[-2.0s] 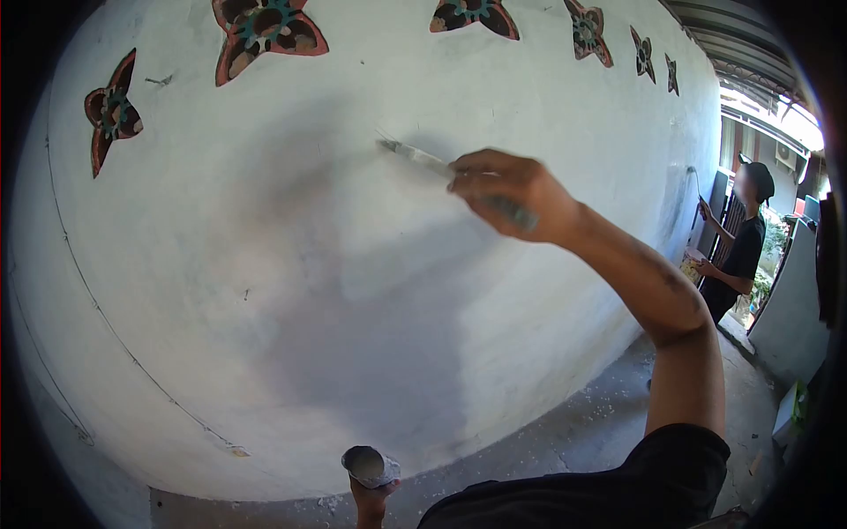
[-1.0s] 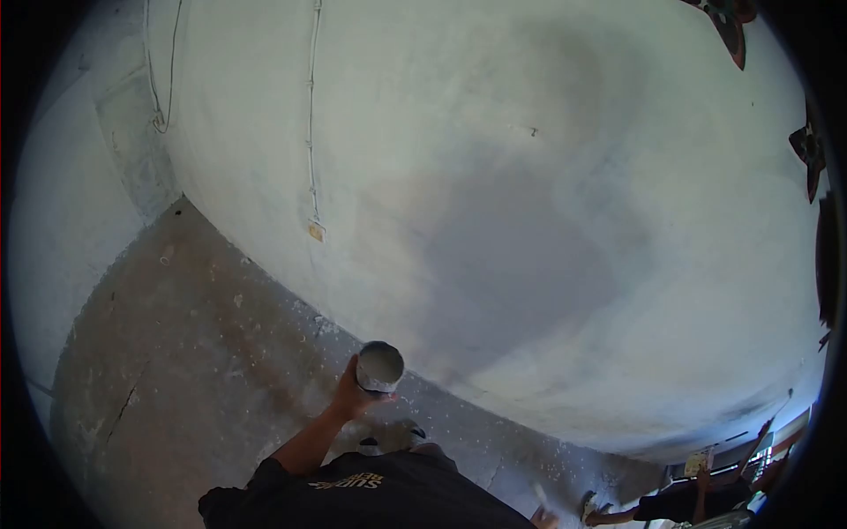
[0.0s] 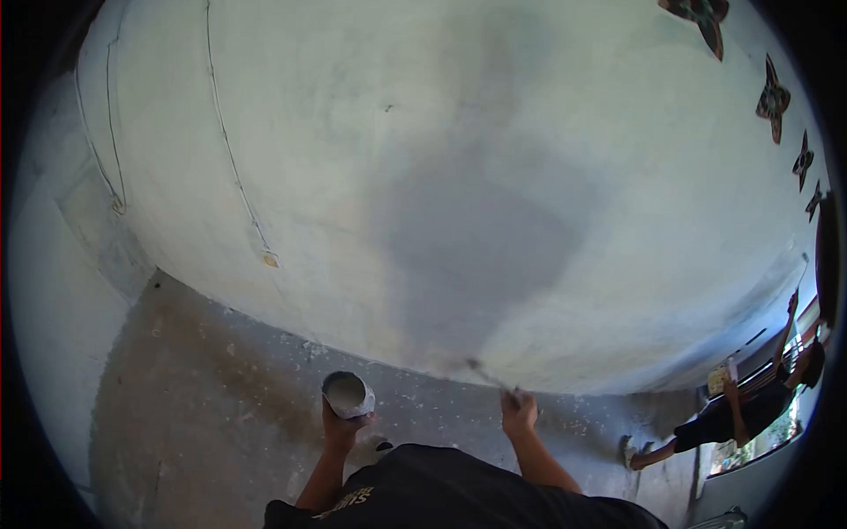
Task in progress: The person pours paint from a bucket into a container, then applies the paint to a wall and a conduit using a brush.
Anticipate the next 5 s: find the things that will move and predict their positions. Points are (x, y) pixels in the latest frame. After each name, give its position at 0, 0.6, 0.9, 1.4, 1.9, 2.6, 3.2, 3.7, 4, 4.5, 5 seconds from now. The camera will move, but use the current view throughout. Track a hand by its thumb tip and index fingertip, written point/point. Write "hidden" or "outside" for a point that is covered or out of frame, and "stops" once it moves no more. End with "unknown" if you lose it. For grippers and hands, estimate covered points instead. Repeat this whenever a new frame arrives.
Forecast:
paint-covered flat brush: (499, 384) (533, 305) (523, 344) (508, 430) (456, 404) (304, 291) (255, 268) (280, 239) (292, 232) (290, 221) (280, 224)
small round paint container: (348, 395) (366, 429) (368, 410) (361, 358) (318, 316) (273, 302) (251, 306) (251, 288) (260, 272) (256, 244) (252, 233)
left hand: (376, 415)/(344, 383) (394, 446)/(370, 422) (395, 428)/(369, 404) (381, 383)/(357, 351) (331, 340)/(317, 306) (286, 320)/(266, 285) (267, 320)/(244, 292) (270, 299)/(244, 282) (276, 282)/(252, 266) (271, 258)/(256, 237) (260, 249)/(253, 228)
right hand: (528, 390)/(518, 387) (561, 335)/(552, 325) (551, 367)/(540, 359) (531, 452)/(523, 445) (471, 418)/(473, 418) (324, 299)/(325, 291) (262, 266)/(262, 264) (287, 237)/(291, 232) (300, 231)/(299, 229) (295, 219)/(295, 219) (287, 222)/(289, 222)

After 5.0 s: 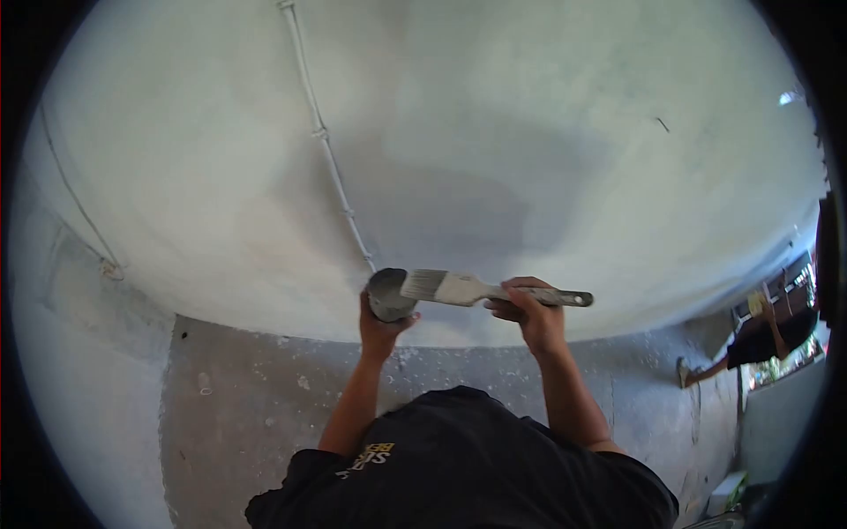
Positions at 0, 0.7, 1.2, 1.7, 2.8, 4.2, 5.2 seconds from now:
paint-covered flat brush: (492, 292) (445, 327) (446, 331) (402, 296) (396, 333) (356, 237) (349, 248)
small round paint container: (390, 295) (369, 304) (359, 311) (310, 336) (300, 357) (309, 352) (315, 351)
left hand: (417, 317)/(384, 286) (389, 329)/(363, 298) (382, 335)/(352, 303) (334, 355)/(300, 333) (328, 375)/(293, 350) (332, 365)/(304, 342) (336, 370)/(309, 344)
right hand: (512, 290)/(504, 285) (470, 336)/(467, 325) (469, 337)/(466, 326) (400, 301)/(399, 296) (399, 351)/(395, 348) (370, 260)/(349, 248) (377, 268)/(344, 261)

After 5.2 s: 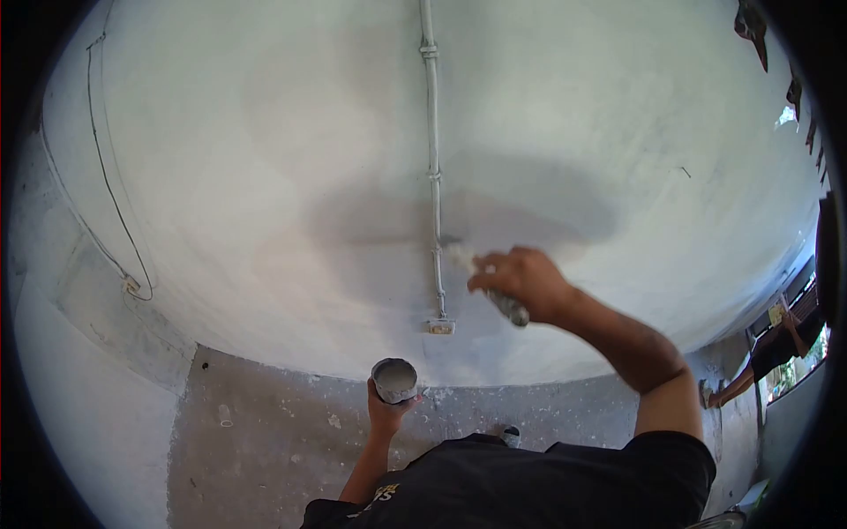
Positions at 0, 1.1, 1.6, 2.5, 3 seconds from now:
paint-covered flat brush: (479, 275) (540, 100) (546, 57) (536, 43) (408, 156)
small round paint container: (394, 381) (397, 391) (401, 390) (404, 385) (418, 385)
left hand: (418, 398)/(388, 374) (421, 409)/(391, 386) (425, 408)/(394, 386) (429, 404)/(399, 381) (441, 407)/(411, 380)
right hand: (501, 292)/(476, 285) (549, 117)/(544, 115) (557, 71)/(554, 69) (547, 60)/(538, 59) (419, 175)/(424, 177)

